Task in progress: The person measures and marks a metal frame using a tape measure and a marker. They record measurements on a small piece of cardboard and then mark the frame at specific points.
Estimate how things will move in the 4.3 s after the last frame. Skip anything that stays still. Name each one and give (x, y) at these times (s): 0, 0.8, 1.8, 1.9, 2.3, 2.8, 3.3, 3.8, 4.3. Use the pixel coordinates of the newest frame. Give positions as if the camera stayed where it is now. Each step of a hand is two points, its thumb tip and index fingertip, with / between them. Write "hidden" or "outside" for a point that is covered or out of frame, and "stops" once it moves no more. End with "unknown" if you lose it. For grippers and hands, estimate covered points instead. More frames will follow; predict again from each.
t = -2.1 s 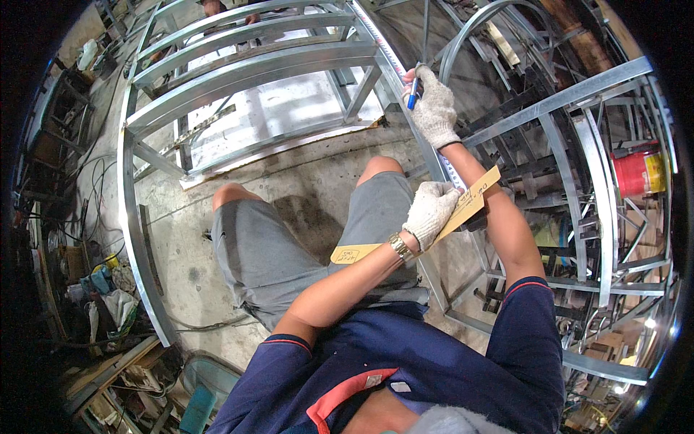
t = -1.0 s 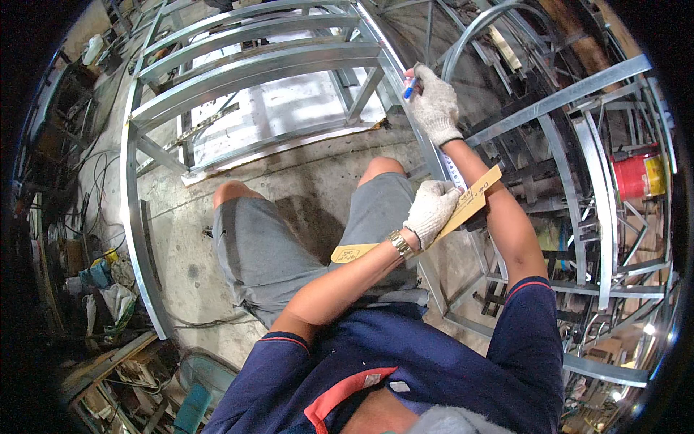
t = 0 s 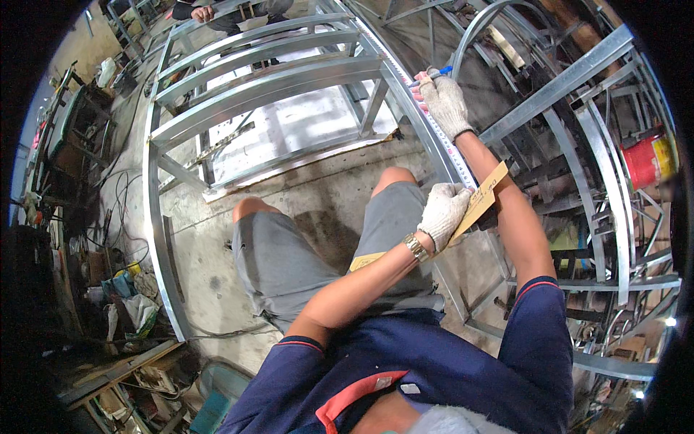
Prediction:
blue-capped marker pen: (434, 75) (429, 73) (427, 70) (426, 70) (426, 70) (432, 68) (473, 85) (434, 132) (430, 127)
teal and black tape measure: (468, 195) (469, 199) (469, 198) (469, 198) (469, 198) (469, 197) (465, 197) (352, 220) (193, 368)
yellow cardboard strip with notes: (446, 229) (444, 232) (443, 231) (443, 231) (444, 231) (443, 230) (437, 228) (351, 244) (208, 391)
left hand: (470, 190)/(474, 205) (467, 192)/(471, 205) (469, 192)/(471, 205) (469, 192)/(471, 205) (468, 191)/(470, 204) (468, 191)/(470, 204) (464, 189)/(466, 200) (344, 211)/(345, 211) (183, 358)/(183, 364)
right hand: (421, 73)/(417, 85) (417, 73)/(416, 84) (411, 75)/(418, 82) (411, 75)/(418, 82) (411, 74)/(415, 86) (417, 72)/(417, 79) (457, 76)/(449, 75) (426, 126)/(425, 116) (424, 125)/(422, 115)

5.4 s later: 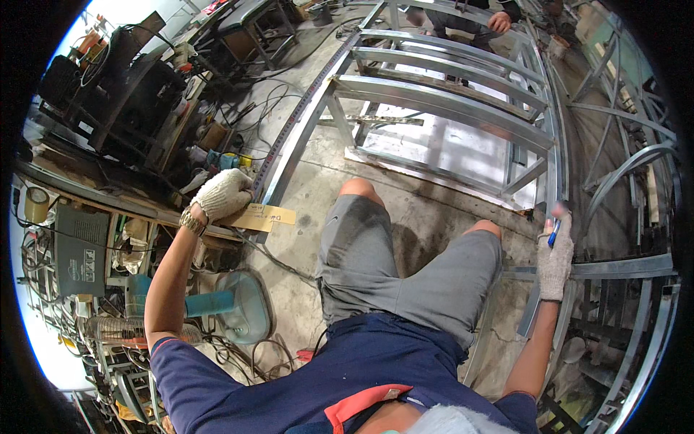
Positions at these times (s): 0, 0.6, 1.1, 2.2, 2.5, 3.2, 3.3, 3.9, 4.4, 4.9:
blue-capped marker pen: (555, 228) (555, 224) (555, 224) (352, 89) (356, 91) (352, 100) stops
teal and black tape measure: (247, 200) (250, 200) (249, 203) (270, 210) stops
yellow cardboard strip with notes: (249, 217) (251, 219) (252, 223) (264, 225) (264, 227) stops
left hand: (248, 195)/(249, 188) (251, 196)/(248, 193) (250, 199)/(245, 199) (264, 201)/(265, 196) stops
right hand: (550, 222)/(556, 210) (552, 219)/(557, 211) (550, 219)/(556, 211) (332, 95)/(332, 101) (332, 90)/(330, 94) (328, 98)/(328, 103) stops

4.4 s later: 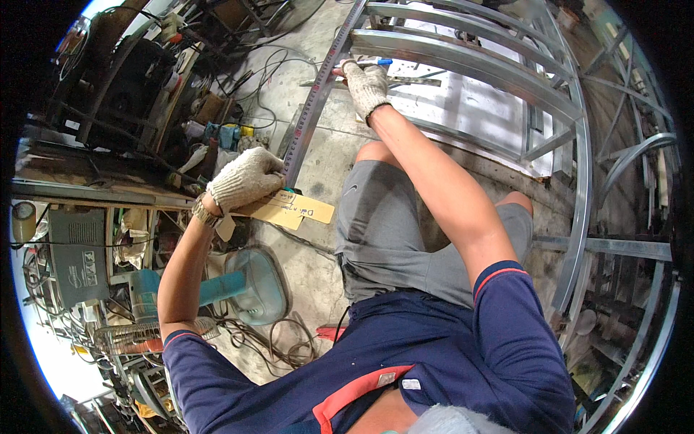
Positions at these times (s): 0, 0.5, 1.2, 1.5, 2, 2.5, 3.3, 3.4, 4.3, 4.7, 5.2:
blue-capped marker pen: (369, 64) (369, 65) (368, 65) (368, 65) (368, 65) (385, 75) (477, 187) (479, 190) (499, 217) (506, 227) (602, 276)
teal and black tape measure: (287, 190) (286, 190) (287, 191) (286, 191) (286, 192) (285, 191) (466, 177) (478, 190) (482, 210) (491, 239) (589, 271)
yellow cardboard strip with notes: (275, 208) (274, 207) (275, 208) (275, 208) (274, 209) (275, 209) (389, 198) (402, 202) (435, 217) (418, 204) (380, 135)
left hand: (281, 179)/(280, 174) (280, 181)/(278, 176) (284, 181)/(280, 173) (283, 180)/(280, 174) (281, 179)/(278, 176) (281, 180)/(275, 178) (457, 182)/(456, 169) (478, 197)/(477, 176) (483, 211)/(476, 204) (435, 157)/(425, 169) (407, 107)/(386, 121)
right hand: (343, 59)/(341, 65) (344, 59)/(339, 68) (344, 63)/(340, 71) (343, 61)/(340, 70) (342, 61)/(340, 70) (357, 70)/(356, 74) (494, 190)/(459, 180) (490, 194)/(465, 186) (490, 210)/(481, 201) (505, 220)/(496, 206) (586, 273)/(591, 251)

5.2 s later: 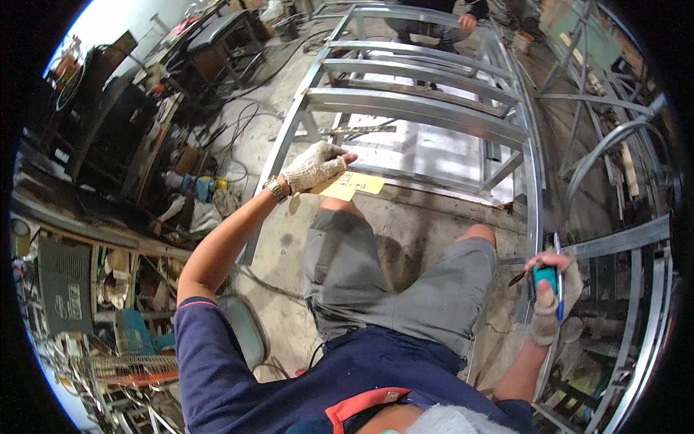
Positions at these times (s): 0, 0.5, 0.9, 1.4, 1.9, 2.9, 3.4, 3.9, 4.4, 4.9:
blue-capped marker pen: (560, 280) (551, 231) (549, 238) (542, 241) stops
teal and black tape measure: (544, 279) (538, 237) (536, 240) (530, 240) stops
yellow cardboard strip with notes: (334, 186) (339, 202) (336, 213) (339, 217) (337, 232) stops
left hand: (356, 158)/(340, 173) (356, 179)/(349, 179) (351, 199)/(347, 197) (358, 205)/(349, 200) (358, 228)/(353, 223) (365, 228)/(353, 224) stops
right hand: (540, 281)/(545, 259) (538, 227)/(535, 217) (535, 233)/(533, 221) (521, 236)/(526, 224) (513, 238)/(521, 225) stops

